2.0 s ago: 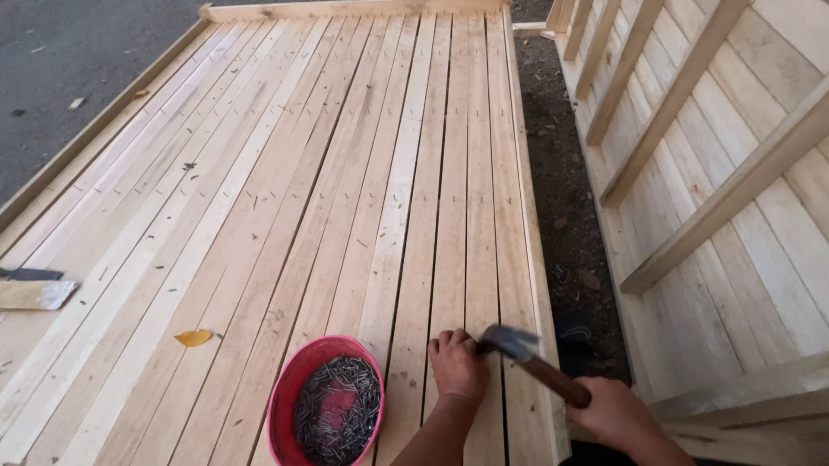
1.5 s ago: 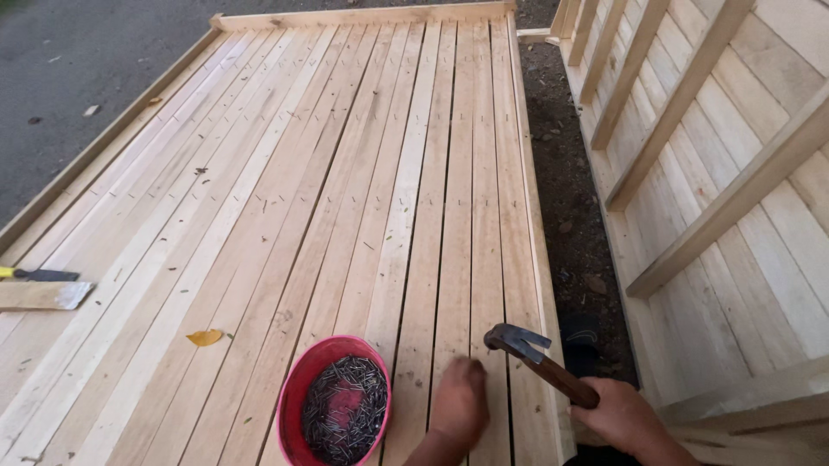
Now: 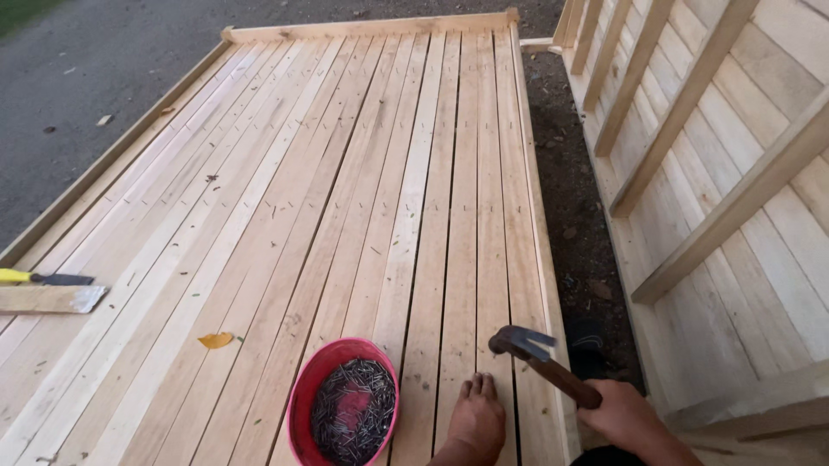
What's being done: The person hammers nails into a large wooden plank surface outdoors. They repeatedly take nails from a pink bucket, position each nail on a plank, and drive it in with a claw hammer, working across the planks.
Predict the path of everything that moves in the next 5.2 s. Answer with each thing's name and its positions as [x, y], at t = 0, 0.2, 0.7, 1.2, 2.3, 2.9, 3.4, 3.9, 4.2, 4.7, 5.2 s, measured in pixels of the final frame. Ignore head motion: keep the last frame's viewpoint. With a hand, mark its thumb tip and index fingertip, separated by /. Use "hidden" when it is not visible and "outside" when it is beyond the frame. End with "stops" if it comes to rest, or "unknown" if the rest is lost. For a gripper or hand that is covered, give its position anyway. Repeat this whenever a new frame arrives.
claw hammer with wooden handle: [540, 362] [540, 365] [538, 366] [546, 361] [483, 368] [492, 354] [547, 342] [540, 345] [545, 345] [544, 343] [574, 349]
small bunch of metal nails: hidden hidden hidden hidden hidden hidden hidden hidden [348, 364] [360, 342] [503, 343]
left hand: [497, 410]/[489, 380] [497, 409]/[488, 379] [497, 407]/[490, 382] [483, 398]/[484, 389] [472, 406]/[464, 388] [462, 398]/[468, 396] [366, 388]/[363, 371] [363, 361]/[361, 354] [357, 357]/[356, 350] [372, 336]/[367, 333] [512, 342]/[515, 336]
right hand: [577, 412]/[578, 401] [580, 415]/[581, 403] [581, 418]/[583, 411] [586, 411]/[586, 403] [522, 412]/[521, 406] [528, 402]/[528, 382] [577, 395]/[582, 388] [578, 398]/[583, 390] [580, 394]/[586, 388] [581, 399]/[587, 393] [605, 406]/[612, 390]

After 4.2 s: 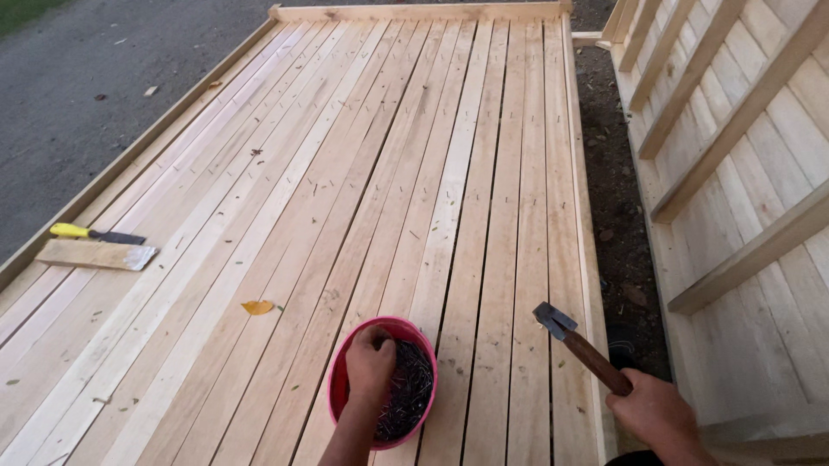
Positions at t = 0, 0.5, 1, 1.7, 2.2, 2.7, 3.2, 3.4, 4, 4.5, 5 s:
claw hammer with wooden handle: [576, 344] [576, 342] [608, 351] [615, 363] [611, 370] [614, 376] [626, 374] [621, 378] [621, 370] stops
small bunch of metal nails: [380, 343] [394, 323] [536, 337] [555, 351] [555, 352] [560, 360] [560, 362] [559, 361] hidden hidden hidden
left hand: [389, 337]/[388, 331] [406, 318]/[401, 315] [546, 337]/[549, 332] [564, 355]/[563, 352] [555, 355]/[558, 350] [561, 364]/[562, 358] [563, 363]/[562, 360] [563, 363]/[562, 361] [548, 368]/[550, 365] stops
right hand: [611, 396]/[617, 391] [611, 402]/[617, 396] [637, 411]/[644, 396] [643, 425]/[648, 416] [649, 440]/[657, 432] [646, 438]/[648, 424] [657, 440]/[660, 430] [658, 445]/[663, 436] [651, 435]/[655, 422] [647, 427]/[658, 429] [655, 435]/[664, 430]

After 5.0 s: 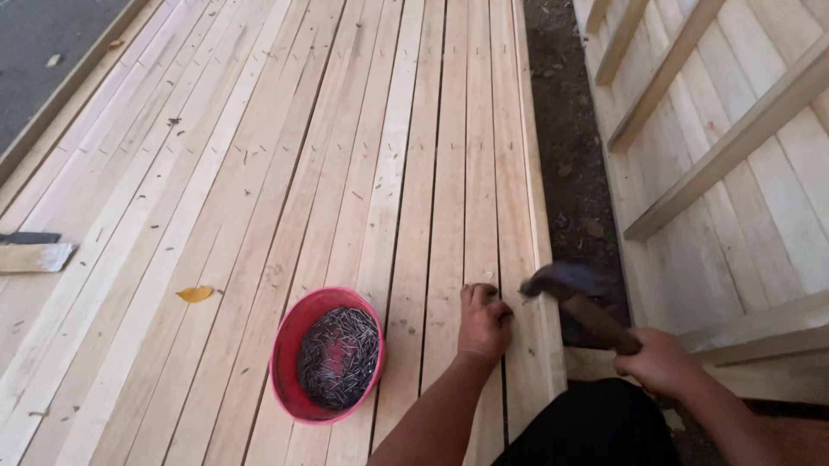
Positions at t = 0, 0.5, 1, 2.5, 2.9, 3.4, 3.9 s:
claw hammer with wooden handle: [578, 306] [577, 309] [578, 310] [486, 319] [499, 271] [468, 279] [405, 283]
left hand: [506, 317]/[510, 315] [506, 316]/[509, 312] [507, 317]/[510, 315] [343, 360]/[341, 340] [337, 364]/[334, 348] [340, 361]/[338, 349] [354, 353]/[350, 347]
right hand: [608, 363]/[617, 357] [614, 363]/[619, 360] [613, 365]/[616, 355] [531, 354]/[529, 347] [534, 309]/[533, 299] [515, 311]/[511, 301] [453, 311]/[452, 298]

